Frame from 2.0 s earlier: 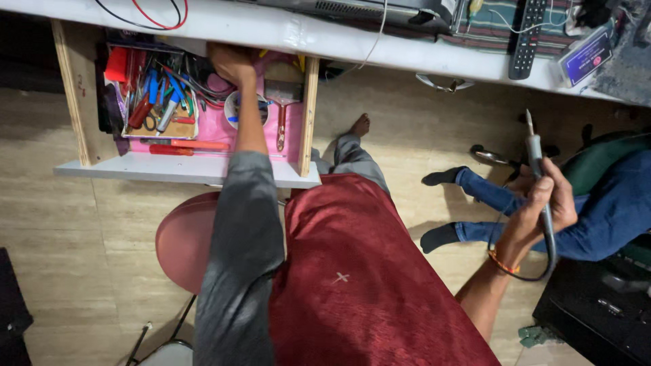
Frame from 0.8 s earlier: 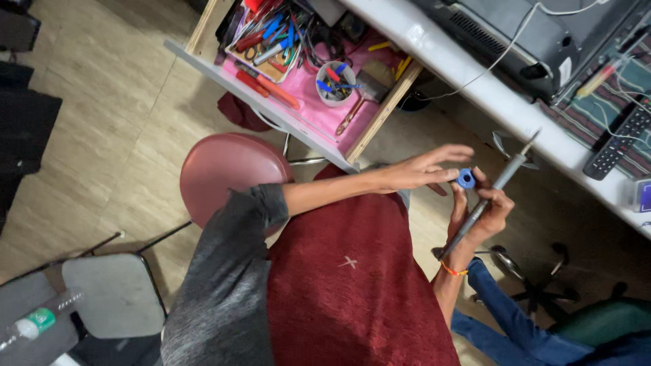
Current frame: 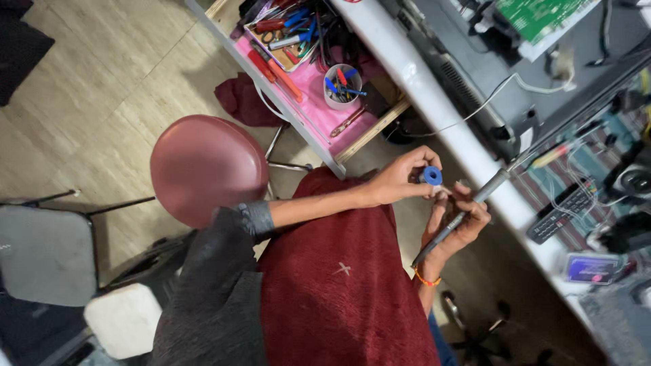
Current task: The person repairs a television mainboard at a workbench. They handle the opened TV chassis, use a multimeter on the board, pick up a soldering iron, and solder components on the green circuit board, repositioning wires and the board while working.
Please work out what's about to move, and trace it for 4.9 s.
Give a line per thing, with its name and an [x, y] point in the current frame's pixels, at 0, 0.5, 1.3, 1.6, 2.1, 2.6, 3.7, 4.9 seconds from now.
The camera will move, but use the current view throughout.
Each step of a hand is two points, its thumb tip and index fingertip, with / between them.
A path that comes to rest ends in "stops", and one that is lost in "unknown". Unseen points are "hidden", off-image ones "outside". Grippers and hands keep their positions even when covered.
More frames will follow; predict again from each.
grey soldering iron: [478, 197] [472, 222] [445, 190] [460, 201] [495, 150] [494, 160] [485, 165] [469, 162]
blue solder wire spool: [432, 177] [395, 177] [396, 151] [419, 154] [415, 135] [426, 61] [483, 45] [471, 64]
left hand: [433, 189]/[437, 169] [406, 189]/[406, 168] [406, 170]/[415, 156] [428, 171]/[430, 161] [429, 145]/[434, 136] [443, 69]/[443, 61] [488, 64]/[486, 55] [473, 73]/[471, 66]
right hand: [443, 195]/[462, 206] [443, 213]/[463, 218] [420, 186]/[432, 192] [434, 190]/[449, 198] [469, 155]/[482, 156] [467, 171]/[492, 162] [473, 161]/[490, 166] [462, 157]/[476, 164]

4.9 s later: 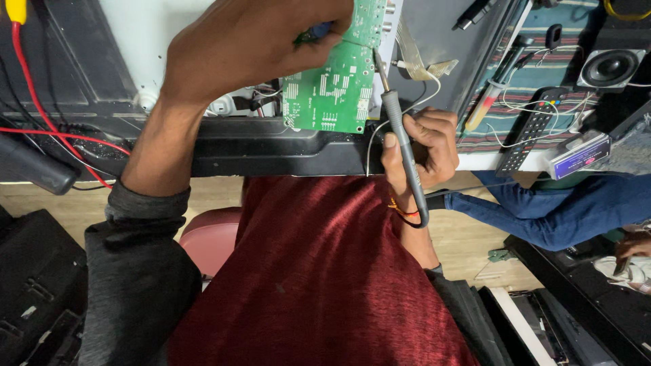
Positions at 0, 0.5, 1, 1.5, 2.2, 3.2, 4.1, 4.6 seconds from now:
left hand: [327, 40]/[317, 35] [330, 39]/[322, 33] [329, 39]/[320, 33] [327, 44]/[318, 38] [336, 35]/[327, 24] [332, 38]/[325, 31] stops

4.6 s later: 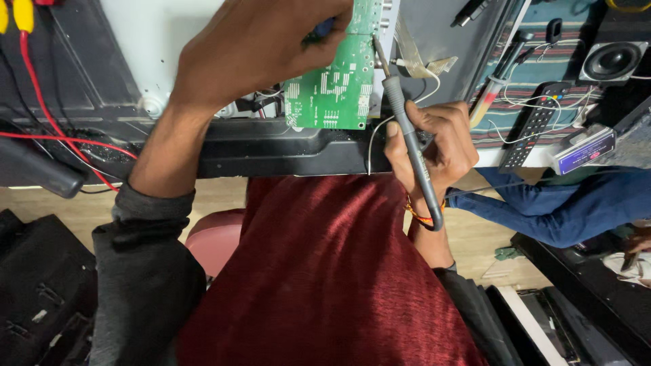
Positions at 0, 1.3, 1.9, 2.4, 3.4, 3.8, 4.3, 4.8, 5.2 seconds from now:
grey soldering iron: [403, 118] hidden outside outside outside outside outside outside outside
blue solder wire spool: [322, 28] outside outside outside outside outside stops
left hand: [336, 38]/[325, 31] outside outside outside outside outside stops
right hand: [390, 121]/[413, 111] outside outside outside outside outside outside outside outside

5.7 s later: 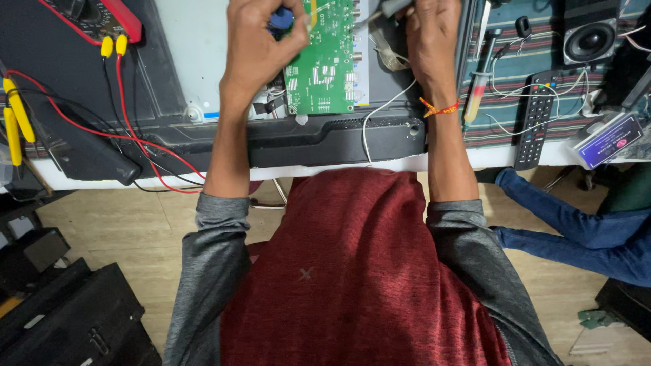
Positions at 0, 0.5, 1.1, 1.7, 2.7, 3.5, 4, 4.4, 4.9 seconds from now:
grey soldering iron: [401, 3] [581, 42] [625, 191] [558, 227] [504, 126] [503, 131] [502, 137] [505, 128] [558, 110]
blue solder wire spool: [281, 19] [186, 12] [150, 21] [170, 33] [170, 33] hidden hidden hidden hidden
thin white wire: [513, 132] [513, 132] [513, 132] [513, 132] [486, 111] [481, 111] [492, 116] [505, 109] [553, 90]
left hand: [299, 22]/[293, 16] [201, 21]/outside [168, 25]/[139, 4] [246, 71]/[240, 62] [446, 153]/[446, 143] [468, 122]/[469, 118] [476, 128]/[485, 122] [477, 118]/[487, 111] [522, 104]/[512, 101]
right hand: outside [585, 51]/[574, 29] [628, 200]/[648, 190] [562, 231]/[580, 218] [485, 111]/[500, 117] [482, 127]/[498, 130] [485, 130]/[499, 134] [492, 125]/[504, 123] [531, 105]/[551, 109]

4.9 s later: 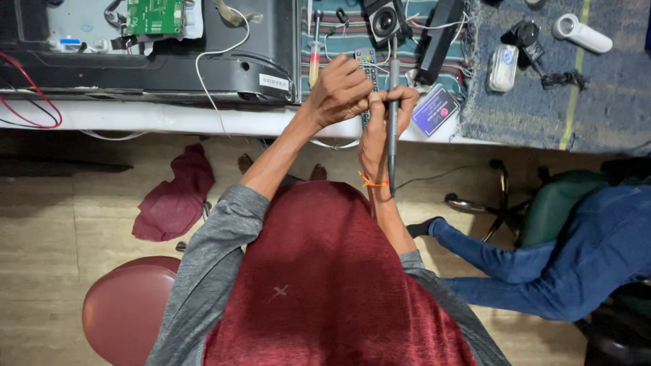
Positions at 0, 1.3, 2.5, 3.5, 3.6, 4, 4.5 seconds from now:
grey soldering iron: [394, 100] [407, 96] [383, 117] [378, 153] [376, 154] [377, 155] [397, 148]
thin white wire: [374, 73] [388, 68] [359, 78] [352, 88] stops
left hand: [370, 99]/[357, 93] [368, 95]/[378, 74] [367, 99]/[375, 90] [359, 111]/[357, 106] [358, 110]/[357, 105] [360, 110]/[359, 105] [363, 113]/[360, 110]
right hand: [373, 96]/[388, 98] [383, 96]/[400, 99] [370, 112]/[380, 114] [369, 147]/[383, 137] [367, 148]/[381, 137] [368, 151]/[380, 139] [381, 140]/[389, 130]

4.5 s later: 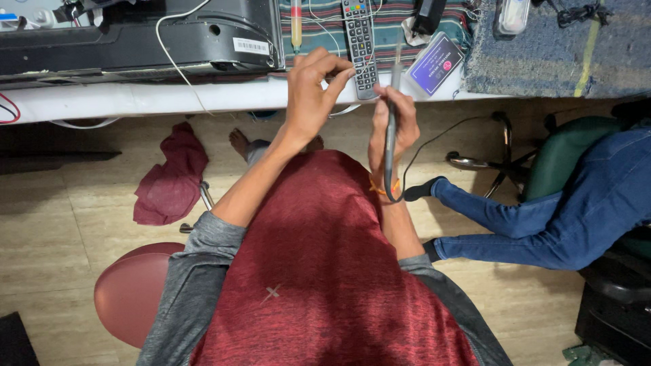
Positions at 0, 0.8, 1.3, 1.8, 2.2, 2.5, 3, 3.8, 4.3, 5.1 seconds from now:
grey soldering iron: [393, 110] [387, 64] [448, 64] [389, 45] [378, 51] [355, 45] [344, 16] [358, 28] [352, 29] [361, 11]
thin white wire: [335, 47] [350, 57] [351, 33] [352, 38] [331, 56] [315, 43] [293, 16] [306, 30] [299, 23] outside
left hand: [353, 72]/[349, 69] [363, 65]/[352, 70] [354, 44]/[350, 50] [341, 56]/[347, 55] [321, 65]/[316, 60] [305, 51]/[299, 31] [279, 20]/[283, 13] [287, 20]/[293, 17] [288, 12]/[290, 14] outside/[279, 1]
right hand: [375, 102]/[383, 90] [379, 62]/[386, 54] [423, 55]/[439, 49] [356, 49]/[382, 29] [342, 55]/[367, 39] [325, 53]/[345, 43] [306, 26]/[333, 4] [322, 29]/[350, 13] [312, 31]/[342, 12] [323, 2]/outside

